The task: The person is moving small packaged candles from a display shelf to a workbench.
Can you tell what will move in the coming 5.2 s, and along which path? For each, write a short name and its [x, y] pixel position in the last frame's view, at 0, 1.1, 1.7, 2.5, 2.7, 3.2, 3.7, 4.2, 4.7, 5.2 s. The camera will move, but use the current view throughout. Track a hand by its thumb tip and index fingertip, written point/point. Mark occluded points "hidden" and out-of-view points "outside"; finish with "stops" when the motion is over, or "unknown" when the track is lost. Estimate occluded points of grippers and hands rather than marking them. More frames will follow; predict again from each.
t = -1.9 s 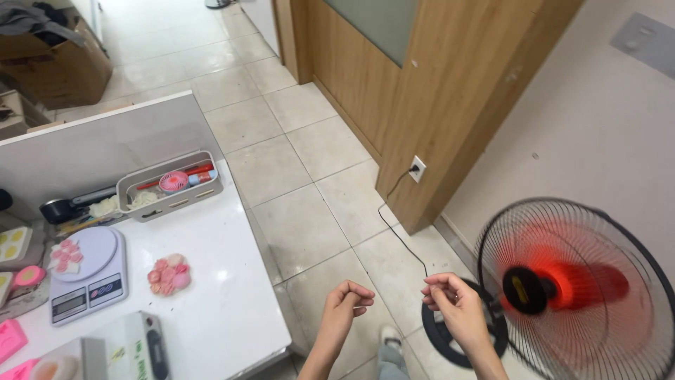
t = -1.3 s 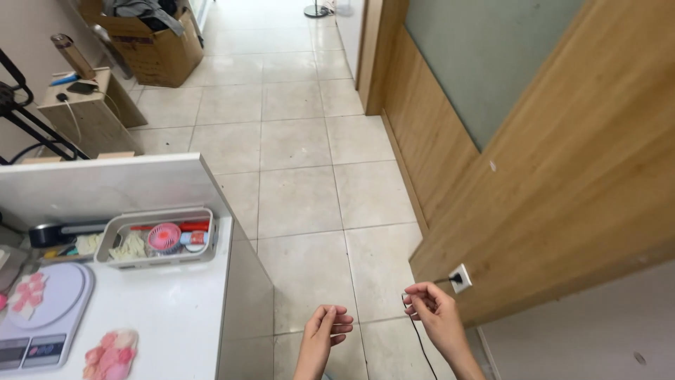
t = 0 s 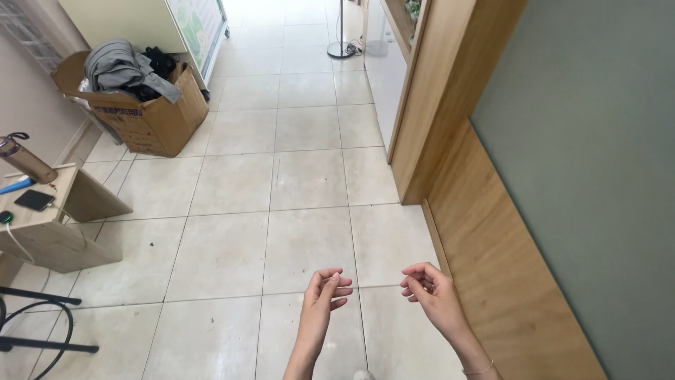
small green and white candle box with ribbon: hidden [419, 41] [419, 41] [419, 41] [420, 43] [413, 8] outside [380, 29] [331, 71] [330, 124]
left hand: [333, 273]/[342, 271] [330, 75]/[335, 79] [359, 22]/[362, 26] outside/[393, 2] outside/[395, 2] outside outside [380, 18]/[389, 30] [340, 58]/[347, 80] [343, 109]/[348, 134]
right hand: [409, 277]/[404, 275] [374, 76]/[371, 77] [388, 25]/[387, 26] [416, 33]/[425, 30] [424, 43]/[429, 42] [421, 4]/[421, 9] outside [373, 19]/[384, 35] [322, 52]/[326, 77] [323, 103]/[320, 131]

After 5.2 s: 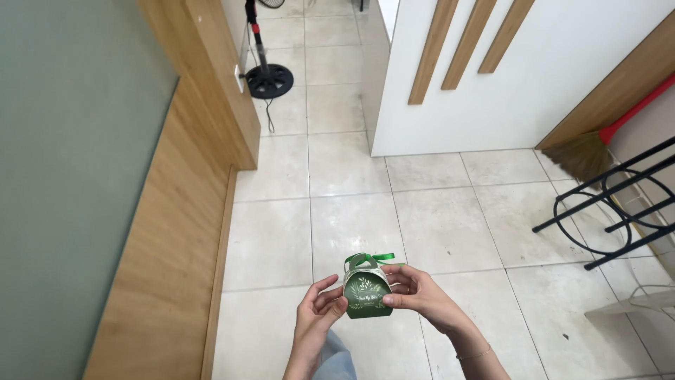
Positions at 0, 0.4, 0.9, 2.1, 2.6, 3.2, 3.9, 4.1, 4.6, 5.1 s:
small green and white candle box with ribbon: [366, 288] [330, 173] [317, 85] outside outside outside outside outside outside outside
left hand: [347, 297]/[336, 279] [308, 170]/[305, 168] [300, 78]/[297, 83] outside outside outside outside outside outside outside
right hand: [382, 300]/[380, 272] [340, 175]/[343, 165] [324, 79]/[328, 81] outside outside outside outside outside outside outside

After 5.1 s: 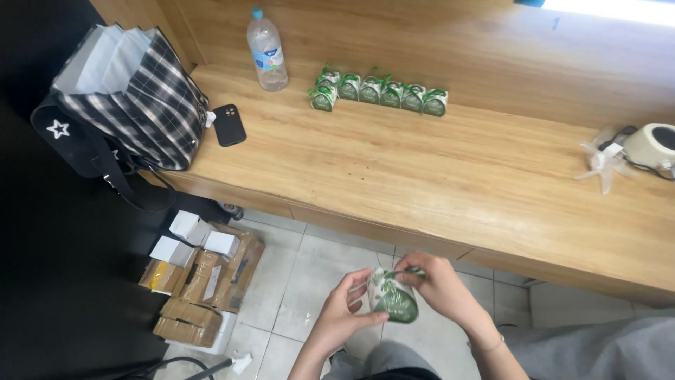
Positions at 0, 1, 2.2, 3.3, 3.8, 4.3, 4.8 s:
small green and white candle box with ribbon: [392, 297] [354, 89] [345, 98] [345, 98] hidden hidden hidden
left hand: [387, 320]/[370, 275] [330, 204]/[332, 203] [312, 197]/[310, 195] [247, 222]/[244, 219] outside outside outside
right hand: [399, 282]/[398, 276] [356, 85]/[357, 84] [345, 104]/[350, 89] [284, 175]/[280, 176] [242, 324]/[235, 326] outside outside

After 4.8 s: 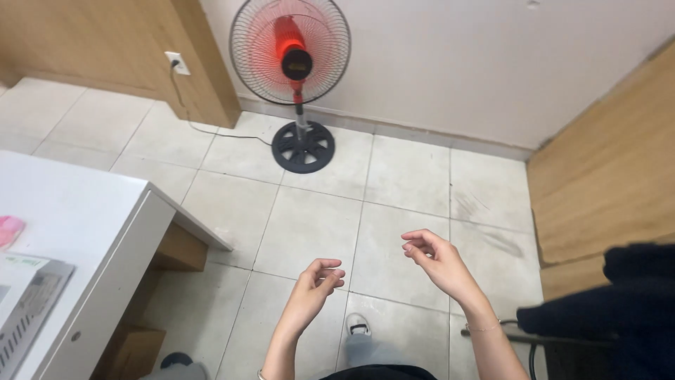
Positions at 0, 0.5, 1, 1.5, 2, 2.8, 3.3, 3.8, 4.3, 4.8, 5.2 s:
left hand: [335, 272]/[338, 263] [273, 219]/[275, 213] [156, 136]/[160, 134] [102, 80]/[104, 79] [49, 44]/[48, 47] outside outside outside outside outside outside
right hand: [407, 248]/[402, 239] [319, 174]/[314, 173] [199, 103]/[196, 104] [134, 48]/[132, 52] [75, 4]/[75, 10] outside outside outside outside outside outside

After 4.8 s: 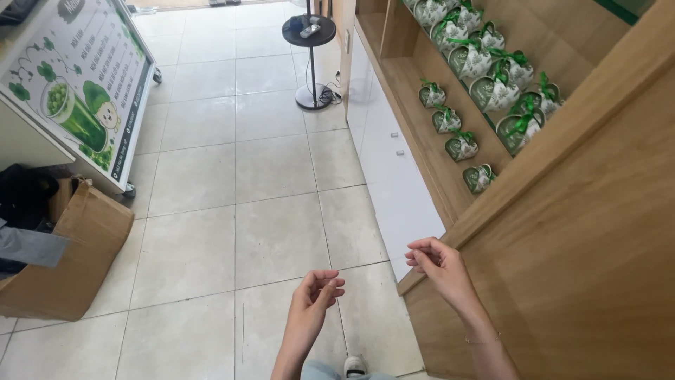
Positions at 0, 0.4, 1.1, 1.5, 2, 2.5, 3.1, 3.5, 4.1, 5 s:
small green and white candle box with ribbon: [431, 95] [431, 95] [431, 95] [431, 95] [426, 94] [391, 34] [368, 56] [352, 103] [296, 208] outside
left hand: [332, 283]/[337, 278] [321, 173]/[326, 173] [335, 85]/[340, 88] [358, 70]/[362, 74] [360, 61]/[363, 66] [373, 28]/[384, 27] [366, 50]/[376, 64] [357, 93]/[364, 112] [313, 198]/[310, 220] outside
right hand: [416, 254]/[408, 251] [394, 172]/[390, 172] [404, 110]/[406, 110] [437, 90]/[439, 91] [437, 91]/[439, 93] [404, 31]/[405, 34] [370, 44]/[380, 54] [343, 88]/[357, 108] [285, 197]/[287, 225] outside

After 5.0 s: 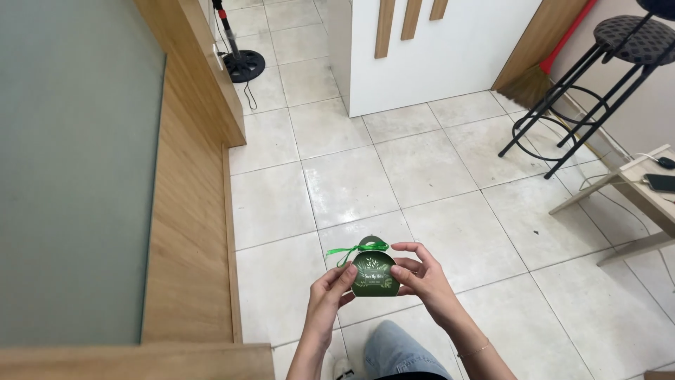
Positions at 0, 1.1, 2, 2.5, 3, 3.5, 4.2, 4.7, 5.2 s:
small green and white candle box with ribbon: [373, 270] [301, 42] outside outside outside outside outside outside outside
left hand: [351, 267]/[357, 266] [287, 41]/[296, 59] outside outside outside outside outside outside outside
right hand: [393, 266]/[393, 247] [309, 27]/[310, 34] outside outside outside outside outside outside outside

